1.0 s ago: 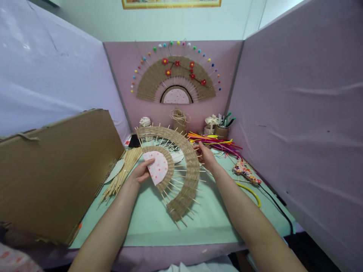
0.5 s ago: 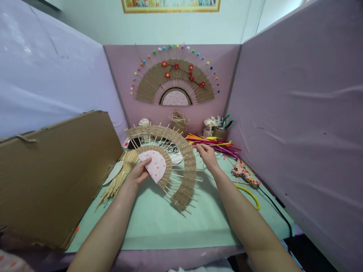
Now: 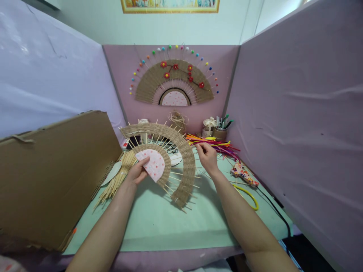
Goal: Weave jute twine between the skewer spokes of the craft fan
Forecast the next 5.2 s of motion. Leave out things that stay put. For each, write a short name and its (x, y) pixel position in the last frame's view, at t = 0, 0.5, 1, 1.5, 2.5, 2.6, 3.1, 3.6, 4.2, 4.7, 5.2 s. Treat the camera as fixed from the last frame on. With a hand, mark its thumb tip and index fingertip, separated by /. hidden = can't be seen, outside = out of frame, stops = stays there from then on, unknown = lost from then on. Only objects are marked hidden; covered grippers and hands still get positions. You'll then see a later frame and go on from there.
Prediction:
jute-woven skewer fan: (161, 150) (158, 148) (154, 146) (151, 144) (147, 143) (146, 143) (148, 144) (147, 145) (145, 145) (145, 144) (161, 136)
loose jute twine strand: (199, 154) (197, 155) (197, 157) (200, 164) (195, 160) (195, 160) (194, 167) (193, 170) (192, 172) (194, 173) (208, 170)
left hand: (150, 158)/(153, 153) (147, 157)/(150, 151) (147, 156)/(148, 149) (143, 154)/(146, 148) (141, 154)/(141, 147) (141, 154)/(141, 147) (141, 154)/(142, 148) (140, 154)/(141, 149) (139, 154)/(140, 149) (139, 153)/(140, 147) (154, 146)/(154, 141)
right hand: (197, 145)/(195, 148) (198, 142)/(193, 148) (194, 146)/(193, 151) (197, 144)/(192, 147) (191, 150)/(190, 152) (191, 152)/(190, 153) (194, 159)/(191, 158) (191, 165)/(187, 164) (191, 168)/(191, 172) (192, 169)/(189, 171) (207, 161)/(202, 160)

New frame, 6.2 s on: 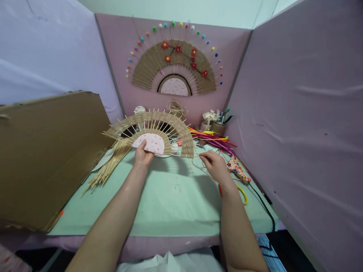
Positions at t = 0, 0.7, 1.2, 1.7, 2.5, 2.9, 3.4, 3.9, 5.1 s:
jute-woven skewer fan: (153, 131) (152, 130) (152, 130) (152, 131) (165, 140) (166, 144) (166, 146) (165, 147) (165, 153)
loose jute twine strand: (200, 165) (198, 165) (200, 163) (199, 164) (197, 169) (197, 169) (201, 173) (201, 172) (202, 169)
left hand: (146, 140)/(145, 135) (145, 140)/(144, 135) (145, 140)/(145, 135) (146, 140)/(146, 134) (156, 146)/(157, 142) (173, 154)/(176, 152) (189, 156)/(198, 156) (189, 160)/(197, 159) (190, 181)/(194, 176)
right hand: (201, 157)/(198, 157) (197, 159)/(195, 160) (201, 155)/(202, 157) (201, 155)/(200, 157) (199, 157)/(198, 155) (200, 157)/(200, 155) (198, 158)/(197, 157) (197, 160)/(195, 159) (205, 164)/(205, 165)

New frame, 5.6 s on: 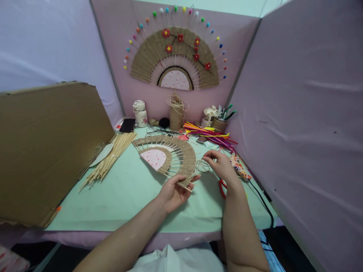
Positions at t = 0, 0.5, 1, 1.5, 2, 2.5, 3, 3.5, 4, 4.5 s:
jute-woven skewer fan: (163, 150) (163, 149) (163, 150) (163, 152) (161, 156) (160, 157) (160, 158) (158, 161) (157, 163) (156, 159)
loose jute twine strand: (202, 165) (204, 167) (198, 164) (198, 164) (200, 165) (196, 166) (196, 164) (194, 168) (195, 173) (196, 169)
left hand: (187, 176)/(193, 172) (184, 172)/(192, 170) (185, 175)/(193, 173) (184, 180)/(191, 169) (179, 192)/(188, 180) (178, 191)/(187, 181) (176, 199)/(187, 189) (170, 209)/(182, 200) (145, 181)/(155, 180) (144, 183)/(154, 180)
right hand: (204, 157)/(204, 158) (203, 160)/(204, 163) (197, 162)/(197, 165) (197, 158)/(197, 160) (199, 156)/(199, 158) (195, 159)/(197, 162) (196, 157)/(195, 159) (192, 158)/(193, 160) (191, 159)/(193, 161) (193, 161)/(193, 161)

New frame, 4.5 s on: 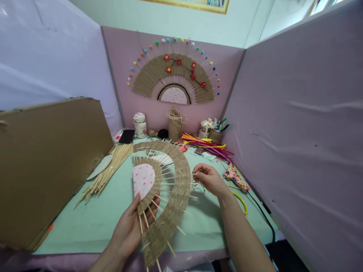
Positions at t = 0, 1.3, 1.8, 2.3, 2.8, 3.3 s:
jute-woven skewer fan: (157, 171) (149, 162) (149, 164) stops
loose jute twine strand: (196, 181) (185, 177) (185, 178) (187, 182) (188, 178) (185, 175)
left hand: (144, 196)/(155, 193) (126, 184)/(135, 180) (124, 185)/(135, 184) (125, 188)/(135, 184) (125, 188)/(136, 187) (124, 186)/(134, 190)
right hand: (193, 173)/(194, 173) (185, 175)/(185, 177) (185, 174)/(187, 174) (184, 175)/(187, 175) (187, 172)/(187, 172) (188, 173)/(186, 175)

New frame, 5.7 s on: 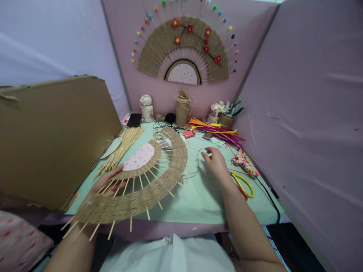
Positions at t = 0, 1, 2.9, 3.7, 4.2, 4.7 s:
loose jute twine strand: (198, 160) (181, 170) (191, 163) (192, 163) (192, 162) (192, 158)
right hand: (202, 152)/(205, 149) (182, 166)/(183, 171) (188, 160)/(190, 166) (191, 157)/(191, 162) (192, 156)/(191, 159) (194, 155)/(195, 159)

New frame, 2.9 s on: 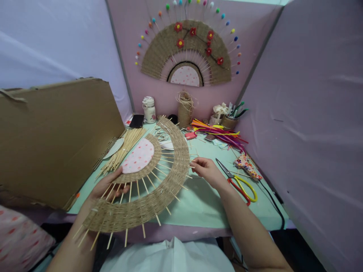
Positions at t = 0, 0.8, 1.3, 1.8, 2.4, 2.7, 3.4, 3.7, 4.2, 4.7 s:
jute-woven skewer fan: hidden hidden (155, 155) (157, 156) (159, 160) (160, 160) (163, 159) (168, 158) (165, 161) (165, 161)
loose jute twine strand: (193, 165) (194, 165) (193, 164) (194, 160) (198, 165) (199, 167) (202, 164) (205, 161) (203, 157) (203, 157)
right hand: (190, 162)/(191, 168) (192, 159)/(193, 164) (194, 158)/(193, 161) (196, 157)/(197, 161) (197, 161)/(198, 163) (194, 160)/(195, 162) (199, 154)/(200, 158) (200, 153)/(202, 156) (204, 153)/(202, 153) (204, 153)/(201, 153)

